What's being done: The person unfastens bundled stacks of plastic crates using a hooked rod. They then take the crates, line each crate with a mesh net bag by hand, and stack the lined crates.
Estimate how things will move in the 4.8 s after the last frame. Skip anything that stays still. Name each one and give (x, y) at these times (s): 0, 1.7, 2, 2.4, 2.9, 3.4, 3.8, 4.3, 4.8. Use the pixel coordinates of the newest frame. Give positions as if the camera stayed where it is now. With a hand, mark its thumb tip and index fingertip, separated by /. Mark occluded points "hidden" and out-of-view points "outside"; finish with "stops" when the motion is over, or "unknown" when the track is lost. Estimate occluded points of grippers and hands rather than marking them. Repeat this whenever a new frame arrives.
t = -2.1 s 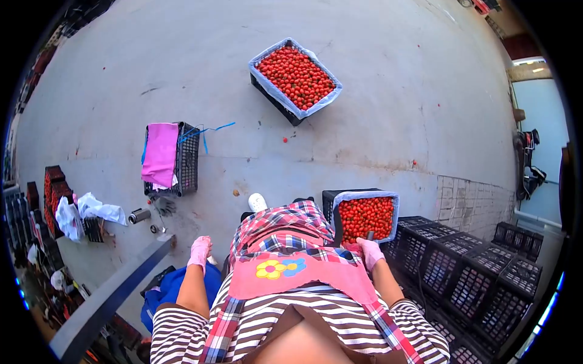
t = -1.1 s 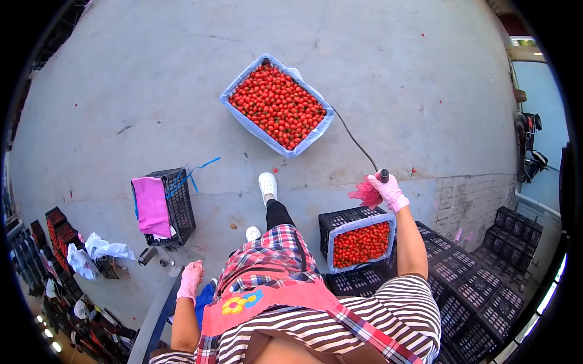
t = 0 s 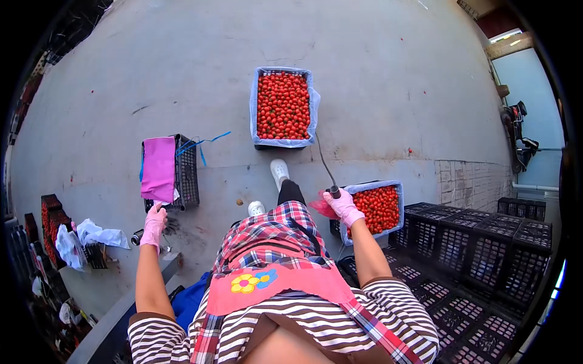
hooked metal rod with red rag: (323, 162) (285, 98) (258, 31) outside outside hidden hidden hidden hidden
left hand: (165, 210)/(161, 203) (135, 135)/(140, 134) (145, 123)/(146, 126) (127, 90)/(128, 93) unknown
right hand: (325, 194)/(329, 192) (255, 86)/(253, 90) (240, 17)/(240, 19) outside unknown

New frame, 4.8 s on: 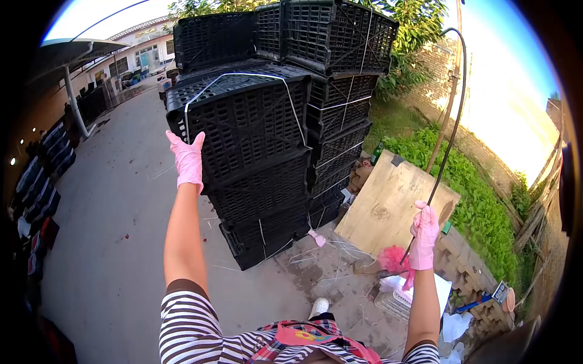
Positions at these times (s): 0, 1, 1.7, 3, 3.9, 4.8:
hooked metal rod with red rag: (446, 155) (350, 93) (363, 53) stops
white plastic strap: (228, 75) (255, 140) (278, 224) hidden hidden hidden
black plastic crate: (244, 123) (244, 123) (244, 123) (244, 123) (241, 127) (261, 173)
left hand: (200, 135)/(167, 134) (289, 95)/(293, 85) (324, 170)/(332, 169) (349, 186)/(340, 190) (168, 111)/(168, 114) (206, 238)/(205, 248)
right hand: (426, 207)/(418, 204) (353, 89)/(353, 87) (339, 213)/(330, 213) (392, 136)/(395, 138) (316, 88)/(319, 90) (245, 107)/(249, 82)

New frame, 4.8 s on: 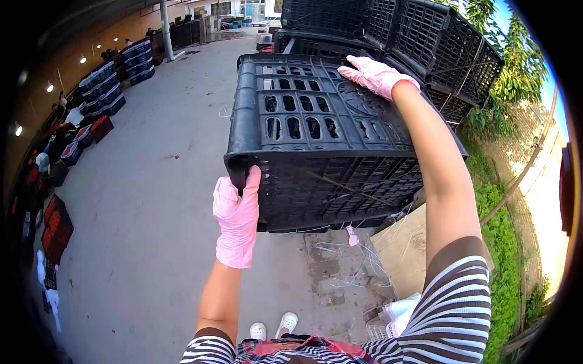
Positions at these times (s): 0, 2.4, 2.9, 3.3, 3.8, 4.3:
black plastic crate: (332, 146) (292, 339) (289, 345) stops
white mesh net bag: hidden (409, 330) (409, 330) (412, 330) (412, 336) outside
left hand: (253, 175)/(247, 185) (289, 360)/(290, 361) outside outside (391, 346)/(391, 348) outside
right hand: (342, 72)/(352, 53) (303, 362)/(309, 358) (405, 338)/(408, 336) (411, 334)/(411, 335) (404, 345)/(403, 345) (354, 360)/(352, 359)

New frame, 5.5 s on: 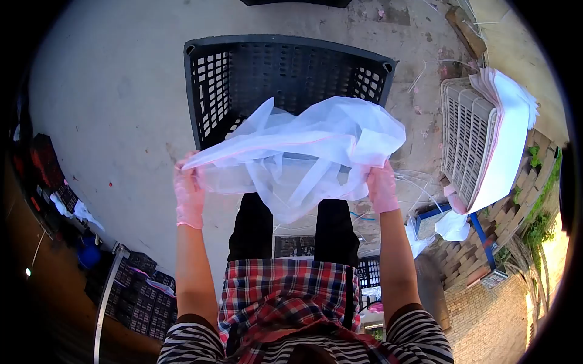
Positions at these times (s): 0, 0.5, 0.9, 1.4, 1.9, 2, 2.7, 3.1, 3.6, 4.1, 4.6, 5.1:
black plastic crate: (296, 3) (296, 3) (296, 3) (296, 3) (296, 3) (296, 3) (296, 3) (296, 3) (296, 3) (296, 3) outside outside
white mesh net bag: (296, 150) (265, 132) (262, 115) (296, 88) (286, 92) (288, 91) (289, 110) (291, 109) (287, 107) (296, 111) stops
left hand: (194, 166)/(191, 160) (114, 155)/(115, 147) (140, 156)/(143, 152) (169, 47)/(173, 50) (186, 124)/(184, 127) (207, 122)/(206, 126) (193, 157)/(195, 156) (202, 150)/(201, 146) (190, 148)/(188, 145) (256, 101)/(249, 82) (263, 135)/(263, 127) (158, 168)/(157, 152)
right hand: (367, 163)/(364, 151) (343, 130)/(329, 119) (368, 127)/(361, 116) (431, 70)/(427, 72) (404, 135)/(403, 125) (405, 137)/(403, 127) (377, 168)/(379, 160) (368, 171)/(365, 167) (372, 154)/(377, 148) (333, 100)/(339, 87) outside unknown

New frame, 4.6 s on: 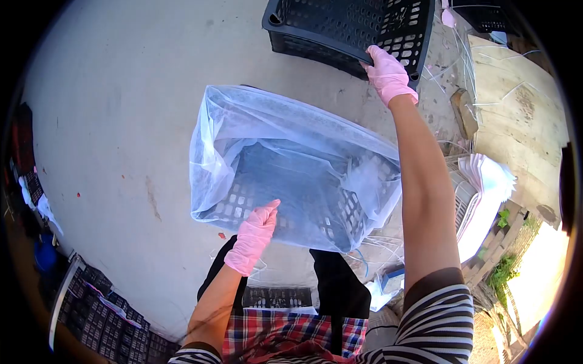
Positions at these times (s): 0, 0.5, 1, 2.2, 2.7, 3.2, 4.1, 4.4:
black plastic crate: (351, 32) (411, 77) (338, 231) (305, 231) (303, 233) (251, 64) (308, 58) (308, 58)
white mesh net bag: (485, 200) (485, 200) (485, 200) (485, 200) (485, 200) (485, 200) (483, 216) (517, 239)
left hand: (274, 216)/(276, 207) (181, 264)/(177, 241) (199, 285)/(130, 218) (165, 265)/(166, 246) (159, 262)/(160, 245) (72, 170)/(80, 174) (491, 259)/(485, 245) (525, 254)/(521, 254)

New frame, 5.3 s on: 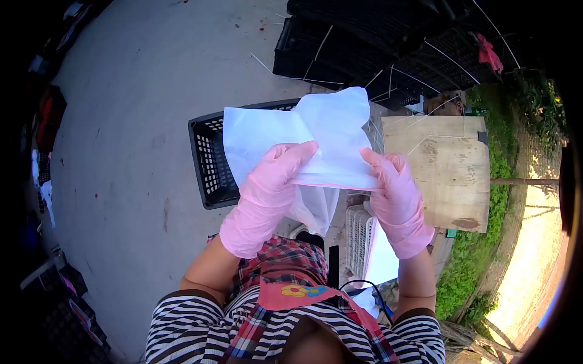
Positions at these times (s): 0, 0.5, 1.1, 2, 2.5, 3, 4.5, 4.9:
white mesh net bag: (301, 146) (253, 141) (196, 171) (265, 176) (260, 148) (254, 150) (253, 143) (249, 149)
left hand: (312, 183)/(309, 141) (186, 190)/(184, 180) (135, 211)/(122, 200) (254, 184)/(255, 174) (213, 160)/(214, 155) (195, 162)/(197, 158) (192, 175)/(191, 175) (174, 184)/(176, 183)
right hand: (365, 178)/(363, 155) (315, 137)/(317, 109) (248, 178)/(257, 154) (272, 189)/(273, 181) (320, 128)/(319, 125) (319, 129)/(322, 129) (331, 159)/(330, 157) (334, 159)/(331, 160)

